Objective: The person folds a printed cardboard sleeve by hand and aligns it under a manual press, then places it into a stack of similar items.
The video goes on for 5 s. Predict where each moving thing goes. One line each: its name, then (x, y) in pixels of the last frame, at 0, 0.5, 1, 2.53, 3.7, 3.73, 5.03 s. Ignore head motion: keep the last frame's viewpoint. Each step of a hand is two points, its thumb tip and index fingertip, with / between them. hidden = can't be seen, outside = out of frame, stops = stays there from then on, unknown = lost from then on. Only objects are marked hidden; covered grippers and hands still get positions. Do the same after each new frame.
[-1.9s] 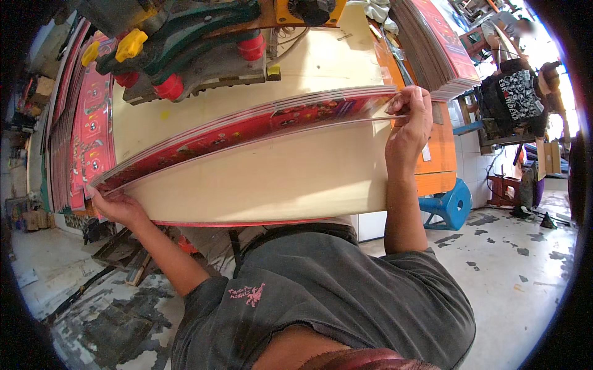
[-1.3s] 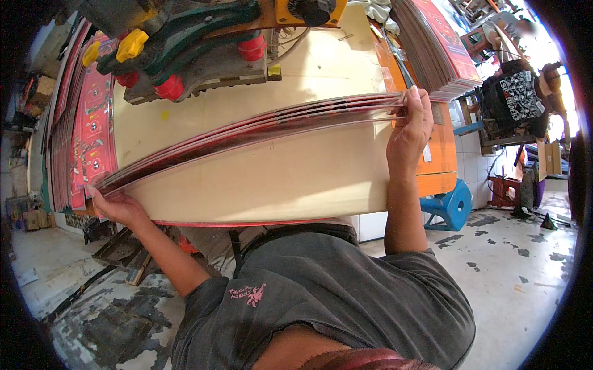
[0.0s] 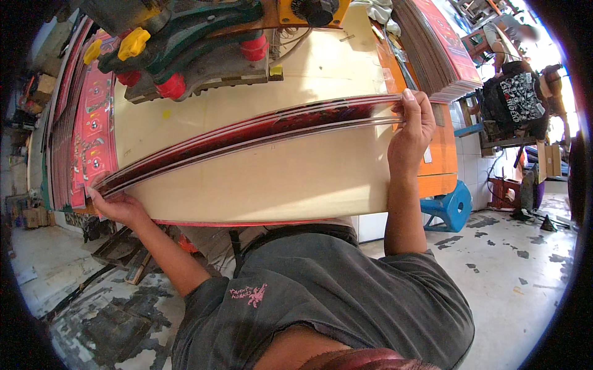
right hand: (412, 93)/(404, 110) (413, 91)/(405, 99) (414, 91)/(403, 96) stops

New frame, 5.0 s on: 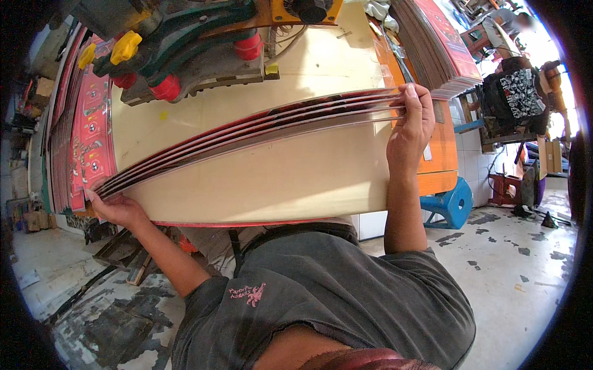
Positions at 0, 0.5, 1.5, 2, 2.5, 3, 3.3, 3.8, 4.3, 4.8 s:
right hand: (415, 89)/(403, 89) (415, 89)/(403, 89) (417, 89)/(406, 94) (418, 90)/(405, 97) (421, 89)/(406, 99) (423, 89)/(405, 102) (423, 89)/(402, 101) (423, 90)/(402, 99) (423, 90)/(406, 101) (422, 91)/(408, 93)

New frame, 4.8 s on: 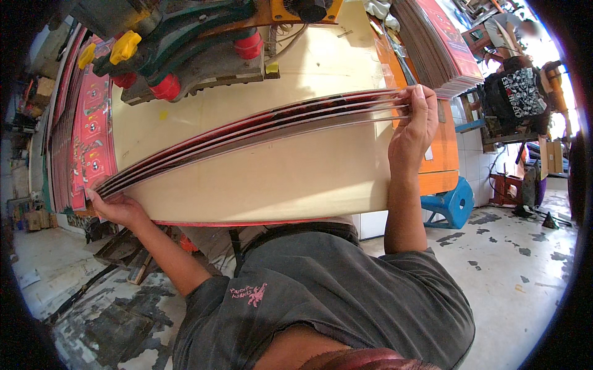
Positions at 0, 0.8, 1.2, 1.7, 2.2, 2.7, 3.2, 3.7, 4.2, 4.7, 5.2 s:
left hand: (89, 193)/(100, 180) (90, 194)/(102, 177) (90, 194)/(101, 177) (89, 193)/(101, 176) (89, 194)/(100, 177) (89, 194)/(101, 178) (88, 193)/(94, 170) (90, 194)/(89, 169) stops
right hand: (423, 90)/(409, 92) (412, 86)/(390, 66) (414, 86)/(395, 67) (410, 89)/(398, 70) (420, 89)/(405, 83) (421, 89)/(403, 82) (424, 89)/(401, 78) (425, 89)/(403, 82) (425, 89)/(399, 75) stops

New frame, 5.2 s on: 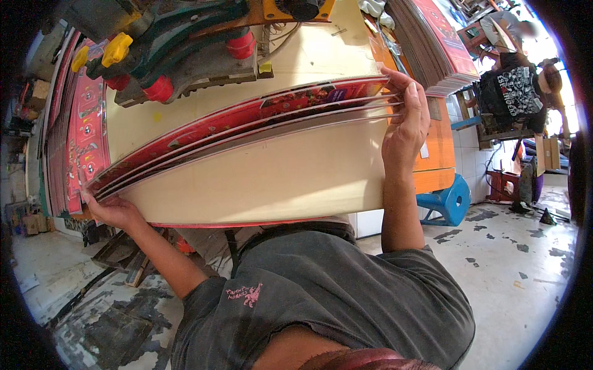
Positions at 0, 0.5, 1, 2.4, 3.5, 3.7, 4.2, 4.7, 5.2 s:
right hand: (419, 86)/(393, 74) (420, 88)/(399, 82) (420, 88)/(401, 89) (418, 88)/(396, 80) (420, 88)/(404, 94) (419, 88)/(400, 96) (420, 88)/(399, 92) (420, 89)/(397, 95) (421, 88)/(399, 98)

